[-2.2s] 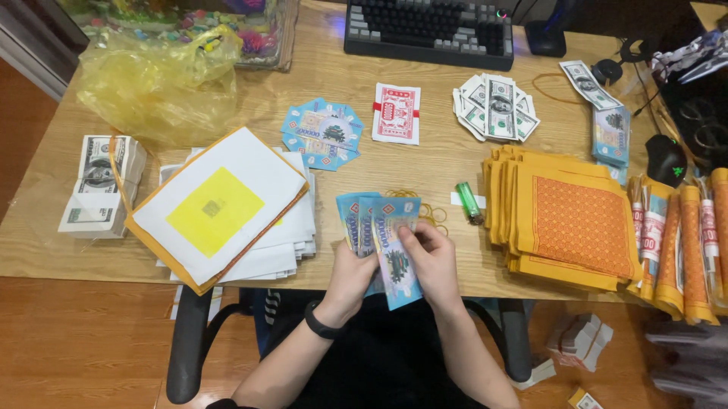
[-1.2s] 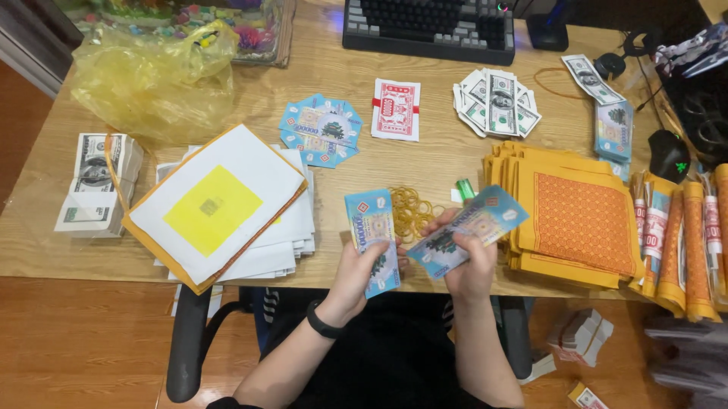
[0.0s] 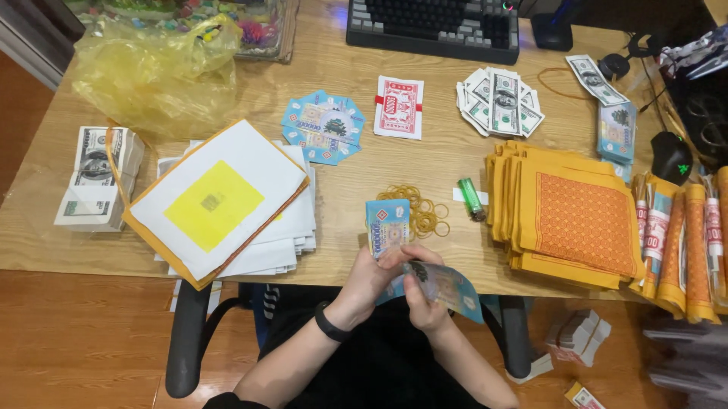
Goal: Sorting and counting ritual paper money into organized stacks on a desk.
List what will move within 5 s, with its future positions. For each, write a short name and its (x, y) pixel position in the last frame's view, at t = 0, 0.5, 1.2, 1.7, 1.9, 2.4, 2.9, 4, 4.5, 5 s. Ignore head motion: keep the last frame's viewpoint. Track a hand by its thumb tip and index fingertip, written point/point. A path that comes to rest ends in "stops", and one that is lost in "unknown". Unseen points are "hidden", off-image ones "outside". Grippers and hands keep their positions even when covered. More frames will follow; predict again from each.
thick stack of blue paper money: (388, 234) (382, 232) (344, 221) (311, 219) (338, 223) (355, 224) (348, 214) (358, 228) stops
small batch of blue paper money: (444, 286) (456, 252) (422, 231) (394, 226) (416, 154) (329, 115) (328, 124) stops
small batch of blue paper money: hidden hidden hidden hidden hidden hidden hidden (392, 242) (440, 222) (406, 234)
left hand: (417, 261)/(407, 239) (410, 259)/(405, 237) (373, 231)/(370, 216) (348, 226)/(333, 209) (351, 217)/(355, 211) (370, 223)/(374, 222) (369, 216)/(367, 211) (404, 244)/(396, 231) (383, 232)/(384, 230) (397, 239)/(387, 225)
right hand: (405, 274)/(404, 248) (431, 259)/(427, 226) (403, 246)/(393, 240) (424, 227)/(425, 217) (453, 145)/(457, 142) (347, 103)/(350, 102) (376, 137)/(374, 140) (395, 237)/(416, 218) (444, 222)/(450, 226) (398, 231)/(414, 213)

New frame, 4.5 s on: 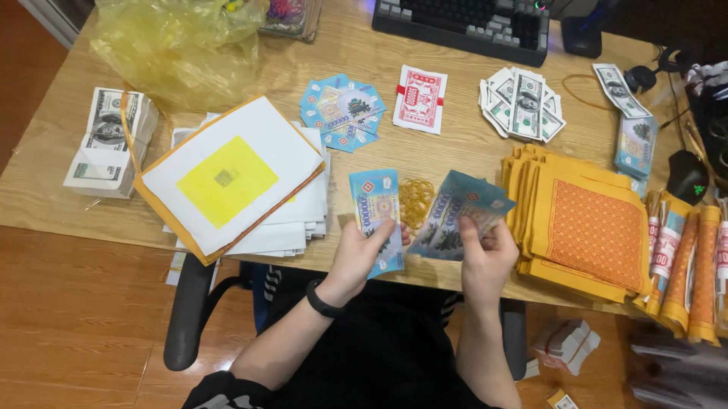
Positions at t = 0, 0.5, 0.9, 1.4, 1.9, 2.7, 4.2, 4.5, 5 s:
thick stack of blue paper money: (378, 219) (377, 215) (377, 214) (389, 223) (402, 236) (402, 232) (321, 200) (304, 190) (344, 199)
small batch of blue paper money: (458, 217) (423, 226) (435, 225) (466, 230) (490, 238) (469, 251) (386, 218) (389, 143) (348, 110)
left hand: (400, 221)/(400, 220) (413, 230)/(404, 215) (396, 210)/(397, 211) (402, 216)/(402, 219) (432, 257)/(425, 242) (427, 251)/(422, 231) (361, 211)/(343, 193) (319, 186)/(321, 179) (349, 193)/(365, 192)
right hand: (463, 217)/(468, 221) (415, 222)/(432, 206) (431, 217)/(442, 204) (461, 224)/(445, 210) (470, 233)/(476, 212) (444, 255)/(442, 221) (412, 230)/(407, 218) (413, 150)/(411, 147) (365, 117)/(368, 117)

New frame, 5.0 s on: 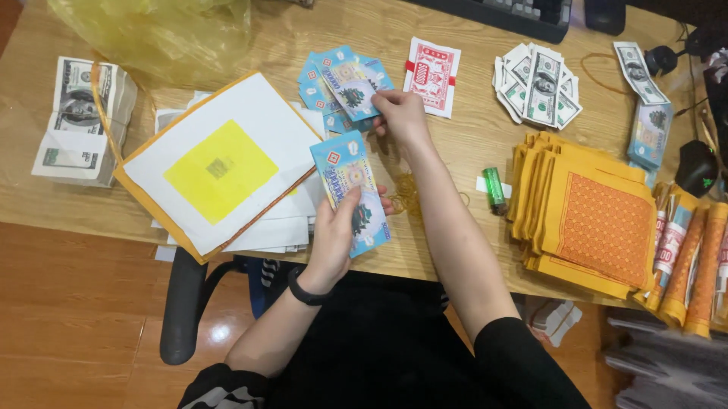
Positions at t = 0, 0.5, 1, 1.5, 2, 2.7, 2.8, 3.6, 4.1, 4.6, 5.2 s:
thick stack of blue paper money: (351, 193) (367, 202) (392, 220) (388, 217) (387, 216) (392, 222) (401, 229) (420, 241) (426, 243) (414, 233) (423, 238)
small batch of blue paper money: hidden hidden (497, 222) (424, 240) (467, 235) (444, 227) (447, 230) (519, 267) (480, 273) (466, 271) (478, 263)
left hand: (358, 187)/(374, 185) (390, 204)/(379, 191) (416, 224)/(409, 216) (433, 238)/(413, 214) (407, 220)/(399, 214) (421, 222)/(413, 215) (429, 233)/(419, 223) (437, 254)/(433, 239) (445, 255)/(442, 234) (427, 250)/(431, 228) (431, 258)/(442, 236)
right hand: (371, 96)/(374, 95) (403, 195)/(401, 177) (510, 222)/(501, 223) (418, 235)/(431, 214) (464, 226)/(480, 215) (441, 224)/(452, 212) (432, 228)/(446, 218) (497, 261)/(498, 241) (459, 271)/(458, 236) (445, 285)/(426, 257) (454, 269)/(430, 252)

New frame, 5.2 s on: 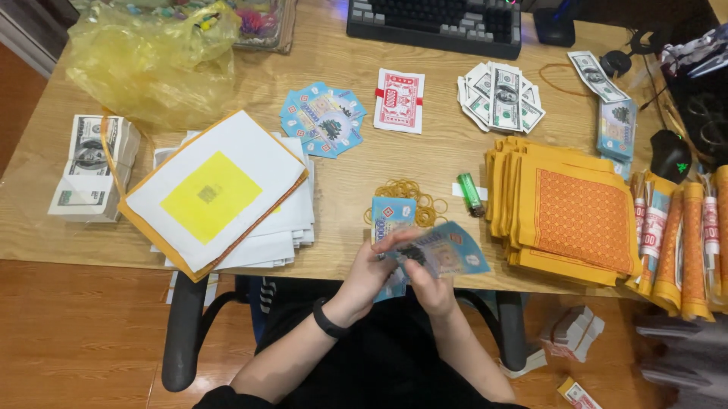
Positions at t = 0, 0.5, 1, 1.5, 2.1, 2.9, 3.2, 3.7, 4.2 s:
thick stack of blue paper money: (392, 236) (387, 236) (348, 229) (370, 231) (367, 214) (345, 209) (368, 229) (370, 224) (359, 221)
small batch of blue paper money: (441, 252) (465, 249) (396, 254) (437, 79) (328, 97) (323, 120) stops
small batch of blue paper money: hidden hidden hidden hidden hidden hidden hidden (420, 239) (391, 241)
left hand: (402, 255)/(409, 233) (411, 246)/(407, 240) (382, 247)/(373, 223) (385, 232)/(397, 232) (375, 214)/(387, 213) (366, 209)/(361, 199) (390, 234)/(384, 222) (391, 228)/(386, 224) (403, 239)/(396, 232)
right hand: (409, 253)/(390, 242) (426, 252)/(418, 229) (397, 272)/(387, 253) (463, 89)/(461, 92) (342, 79)/(346, 83) (377, 137)/(369, 133) (374, 231)/(377, 222) (428, 226)/(427, 229) (392, 232)/(400, 218)

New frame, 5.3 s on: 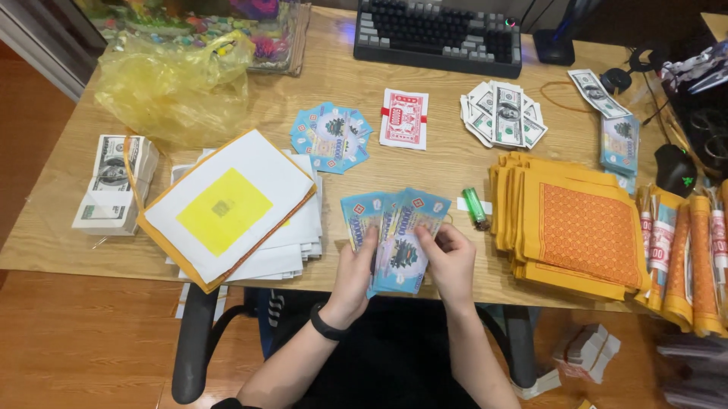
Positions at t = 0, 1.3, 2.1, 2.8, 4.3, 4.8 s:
thick stack of blue paper money: (366, 229) (402, 256) (403, 254) (379, 255) (350, 226) (386, 251)
small batch of blue paper money: (409, 241) (459, 269) (450, 274) (412, 273) (333, 136) (333, 136)
left hand: (377, 215)/(385, 223) (415, 265)/(418, 255) (416, 265)/(417, 255) (399, 269)/(387, 232) (369, 233)/(368, 226) (407, 265)/(397, 249)
right hand: (413, 226)/(418, 228) (449, 261)/(423, 246) (405, 270)/(403, 246) (404, 285)/(394, 282) (377, 122)/(389, 111) (409, 251)/(402, 234)

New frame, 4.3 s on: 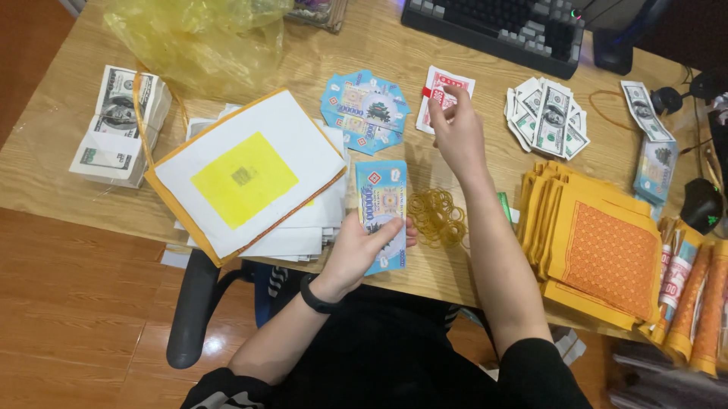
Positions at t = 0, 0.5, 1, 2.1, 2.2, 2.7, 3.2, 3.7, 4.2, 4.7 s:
thick stack of blue paper money: (382, 214) (418, 247) (421, 243) (405, 231) (405, 233) (402, 230) (407, 237) (414, 240) (424, 250) (426, 247)
small batch of blue paper money: hidden hidden (454, 264) (480, 247) (460, 268) (451, 247) (458, 255) (463, 253) (487, 268) (510, 275)
left hand: (404, 225)/(401, 216) (440, 266)/(429, 246) (447, 263)/(440, 249) (431, 239)/(420, 230) (433, 244)/(422, 231) (420, 228)/(424, 229) (442, 252)/(432, 236) (441, 245)/(437, 242) (458, 274)/(448, 248) (453, 273)/(446, 250)
right hand: (431, 102)/(443, 91) (443, 252)/(438, 231) (444, 255)/(450, 252) (470, 248)/(480, 242) (455, 256)/(468, 246) (452, 241)/(459, 234) (439, 248)/(450, 238) (442, 248)/(454, 235) (480, 247)/(490, 236) (502, 271)/(508, 239)

